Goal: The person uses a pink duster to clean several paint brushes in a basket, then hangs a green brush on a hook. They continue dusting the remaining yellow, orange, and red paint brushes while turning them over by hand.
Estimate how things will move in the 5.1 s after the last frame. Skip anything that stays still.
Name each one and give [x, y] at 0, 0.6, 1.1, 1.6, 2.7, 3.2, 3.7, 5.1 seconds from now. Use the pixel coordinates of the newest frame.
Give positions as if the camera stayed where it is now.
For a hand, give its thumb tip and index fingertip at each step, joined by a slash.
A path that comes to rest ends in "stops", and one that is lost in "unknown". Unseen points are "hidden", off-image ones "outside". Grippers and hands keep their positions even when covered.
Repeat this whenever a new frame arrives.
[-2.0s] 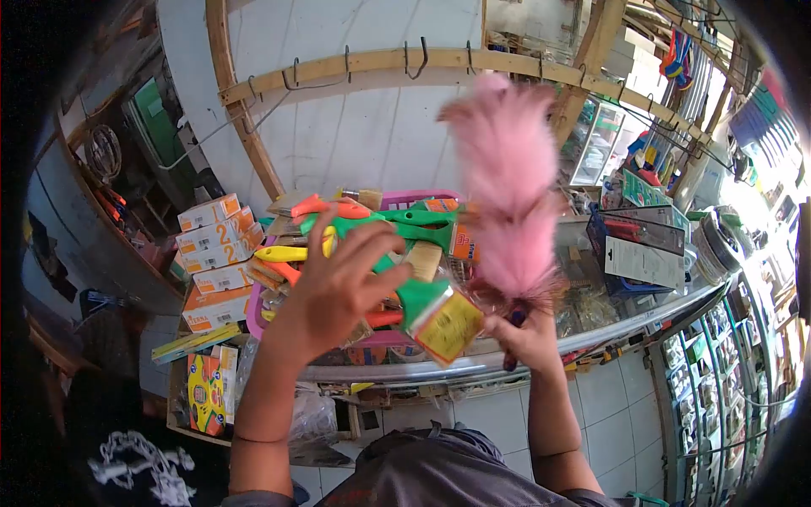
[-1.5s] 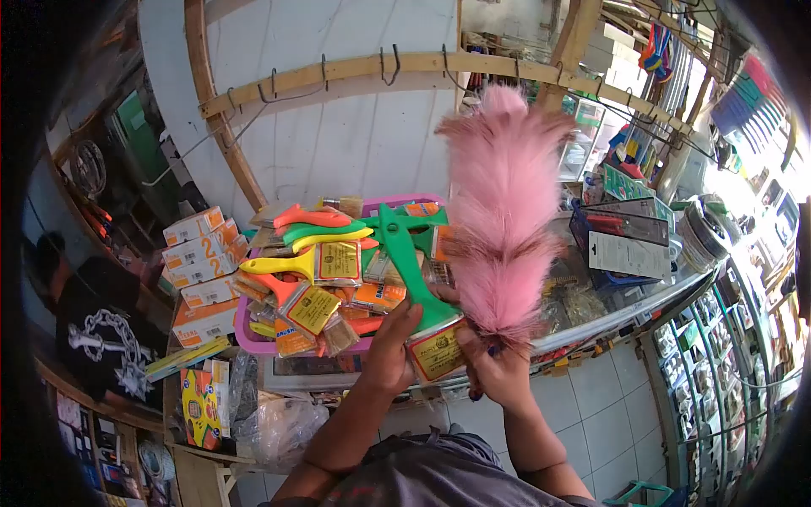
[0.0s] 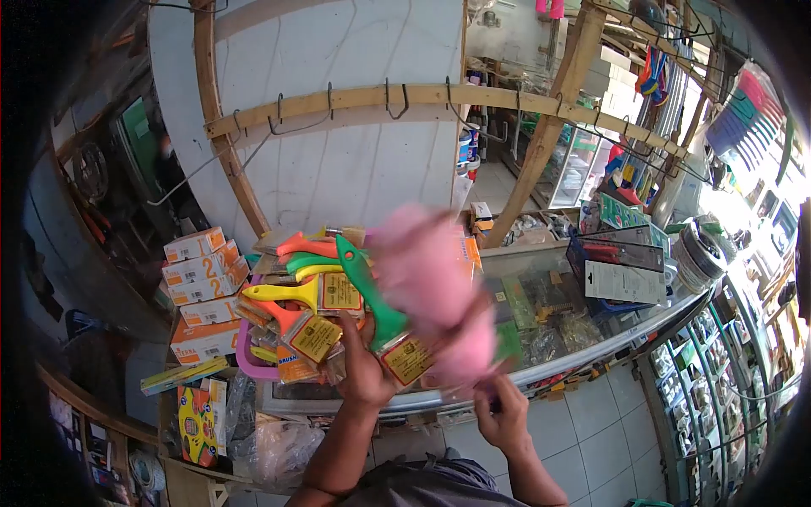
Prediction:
pink feather duster: [441, 304] [441, 305] [358, 369] [400, 304] [387, 303] [384, 300] [301, 372] [325, 358]
green paint brush with yellow label: [384, 317] [381, 318] [372, 315] [305, 321] [302, 320] [295, 323] [273, 328] hidden
left hand: [338, 310]/[398, 292] [333, 311]/[398, 293] [334, 314]/[393, 291] [264, 325]/[325, 294] [275, 334]/[325, 301] [254, 325]/[317, 298] [245, 342]/[294, 317] [256, 360]/[304, 349]
right hand: [474, 397]/[478, 386] [467, 399]/[473, 382] [448, 412]/[452, 400] [424, 412]/[428, 396] [413, 417]/[419, 403] [411, 419]/[413, 403] [385, 431]/[389, 419] [375, 452]/[378, 436]

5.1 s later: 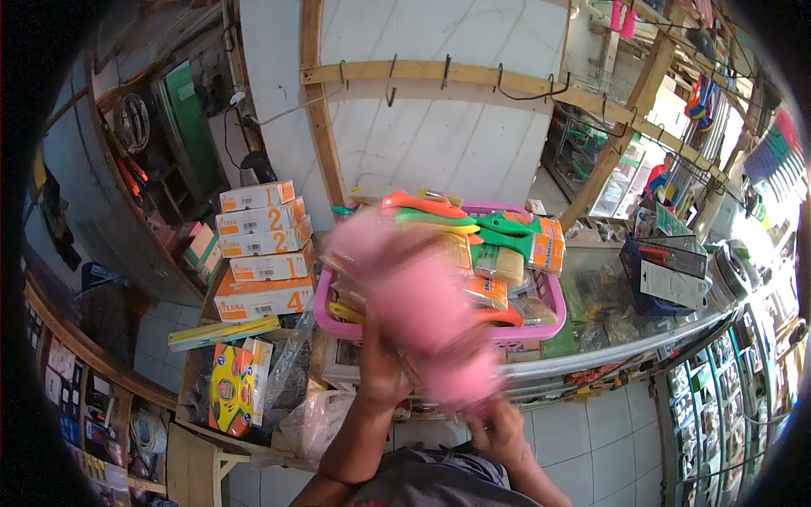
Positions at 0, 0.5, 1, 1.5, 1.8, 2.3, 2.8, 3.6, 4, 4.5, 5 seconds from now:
pink feather duster: [424, 317] [470, 290] [452, 304] [417, 379] [431, 378] [517, 278] [469, 304] [525, 289] [502, 306] [459, 338] [456, 349]
green paint brush with yellow label: hidden [401, 318] [434, 343] [480, 291] [503, 288] [491, 297] [499, 306] [514, 322] [513, 300] [511, 268] [498, 276]
left hand: [375, 306]/[435, 296] [347, 308]/[413, 289] [392, 308]/[447, 287] [447, 287]/[508, 275] [470, 280]/[529, 274] [461, 285]/[496, 272] [431, 281]/[497, 266] [511, 292]/[540, 282] [490, 275]/[540, 273] [502, 280]/[536, 268] [465, 274]/[522, 262]
right hand: [464, 420]/[474, 402] [479, 406]/[490, 385] [498, 402]/[508, 382] [513, 395]/[521, 378] [523, 389]/[532, 372] [538, 378]/[546, 364] [542, 370]/[544, 365] [552, 376]/[554, 367] [545, 380]/[548, 368] [563, 373]/[565, 367] [548, 389]/[549, 378]

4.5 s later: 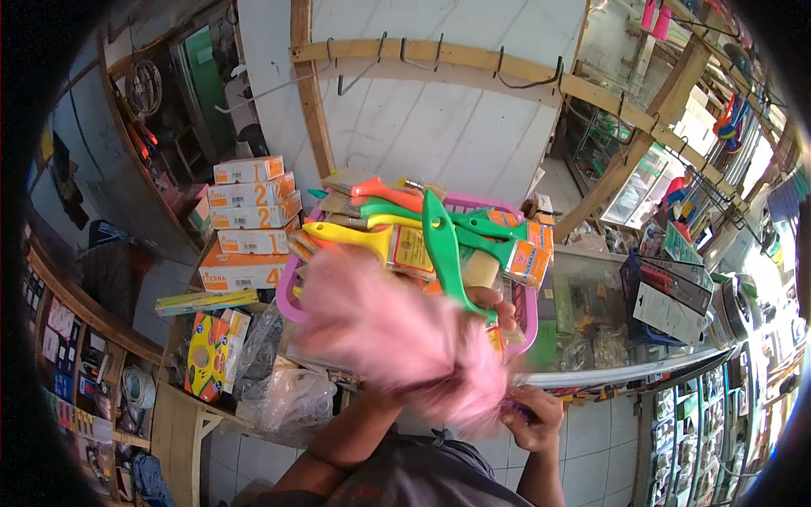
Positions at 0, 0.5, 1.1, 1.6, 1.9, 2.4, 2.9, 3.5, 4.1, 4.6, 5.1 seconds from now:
pink feather duster: [408, 345] [404, 355] [418, 349] [392, 361] [397, 346] [494, 297] [487, 289] [475, 296] [437, 310] [475, 287] [476, 283]
green paint brush with yellow label: [454, 289] [445, 293] [450, 288] [457, 297] [458, 295] [439, 298] [442, 319] [439, 335] [428, 207] [430, 322] [431, 317]
left hand: [433, 304]/[489, 291] [405, 286]/[479, 279] [410, 287]/[482, 289] [417, 287]/[496, 288] [432, 296]/[500, 299] [401, 291]/[469, 287] [397, 283]/[461, 277] [420, 297]/[486, 292] [423, 293]/[480, 288] [397, 287]/[460, 277] [411, 286]/[460, 267]
right hand: [512, 403]/[519, 396] [493, 417]/[499, 403] [495, 410]/[498, 400] [495, 415]/[496, 401] [488, 420]/[495, 405] [496, 408]/[501, 398] [493, 408]/[496, 393] [487, 408]/[491, 394] [487, 407]/[489, 393] [485, 407]/[483, 395] [495, 399]/[494, 389]

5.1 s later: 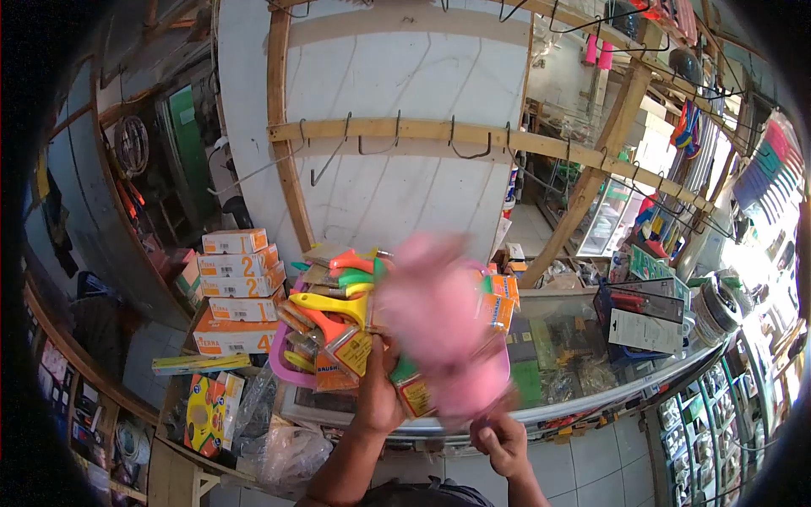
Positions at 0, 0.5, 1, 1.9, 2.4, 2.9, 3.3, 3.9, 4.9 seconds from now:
pink feather duster: [446, 336] [385, 386] [375, 391] [398, 428] [470, 431] [523, 362] [476, 456] [493, 356] [475, 332]
green paint brush with yellow label: [403, 368] [406, 340] [405, 339] [416, 341] [427, 348] [445, 365] [448, 361] [443, 373] [429, 354]
left hand: [383, 343]/[425, 324] [408, 365]/[427, 328] [391, 359]/[430, 333] [381, 336]/[448, 334] [379, 336]/[452, 345] [398, 337]/[463, 353] [412, 339]/[475, 354] [387, 341]/[461, 353] [367, 346]/[446, 336]
right hand: [476, 435]/[475, 427] [467, 442]/[468, 430] [466, 441]/[468, 427] [495, 440]/[492, 434] [546, 451]/[538, 441] [571, 440]/[559, 434] [565, 449]/[557, 444] [561, 427]/[556, 424] [526, 426]/[520, 412]

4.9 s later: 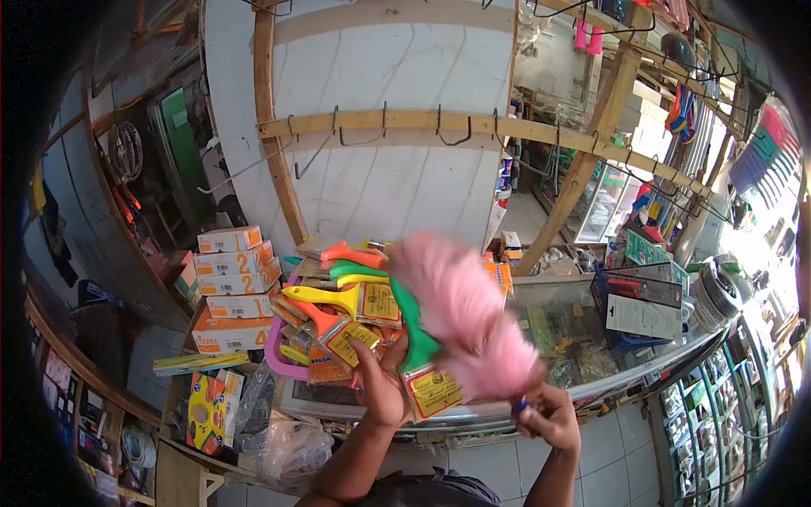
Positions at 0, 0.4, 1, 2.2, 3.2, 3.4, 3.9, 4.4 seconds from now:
pink feather duster: [466, 319] [390, 441] [391, 393] [424, 387] [430, 429] [456, 355] [457, 350] [459, 342]
green paint brush with yellow label: [418, 342] [420, 334] [411, 330] [415, 327] [417, 337] [411, 364] [414, 362] [418, 359]
right hand: [521, 414]/[515, 400] [501, 442]/[497, 431] [492, 429]/[490, 419] [516, 425]/[508, 424] [543, 434]/[532, 428] [534, 432]/[529, 429] [533, 433]/[526, 429] [539, 420]/[526, 414]

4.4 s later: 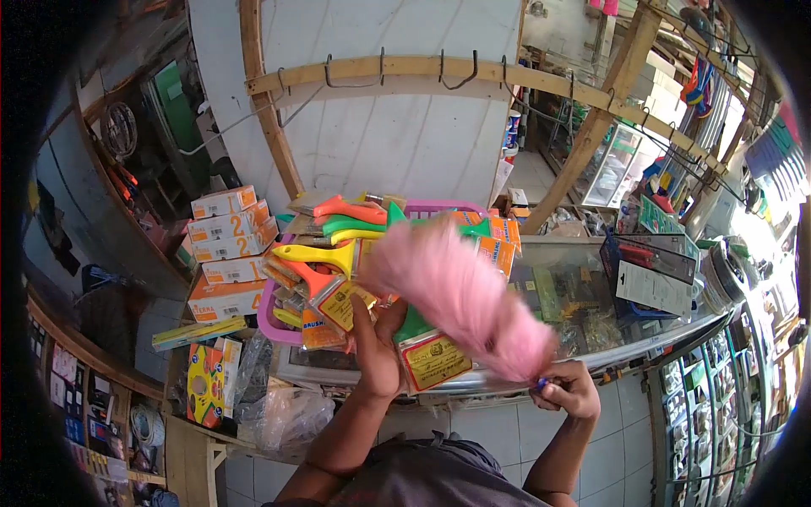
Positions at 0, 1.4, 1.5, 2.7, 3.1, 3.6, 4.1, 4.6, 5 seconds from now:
pink feather duster: [463, 304] [531, 288] [557, 289] [533, 296] stops
green paint brush with yellow label: [416, 324] [411, 286] [414, 276] [505, 135] [504, 141] [477, 158] [446, 126] [440, 119] [437, 125]
left hand: [349, 294]/[430, 287] [412, 289]/[443, 269] [424, 284]/[443, 263] [495, 147]/[488, 153] [485, 158]/[488, 175] [476, 178]/[465, 186] [442, 145]/[429, 142] [414, 145]/[410, 131] [378, 200]/[377, 188]
right hand: [546, 395]/[532, 386] [577, 369]/[575, 366] [578, 357]/[578, 356] [517, 175]/[503, 181] [523, 167]/[504, 164] [492, 192]/[486, 187] [454, 148]/[458, 150] [454, 140]/[455, 139] [512, 203]/[505, 196]

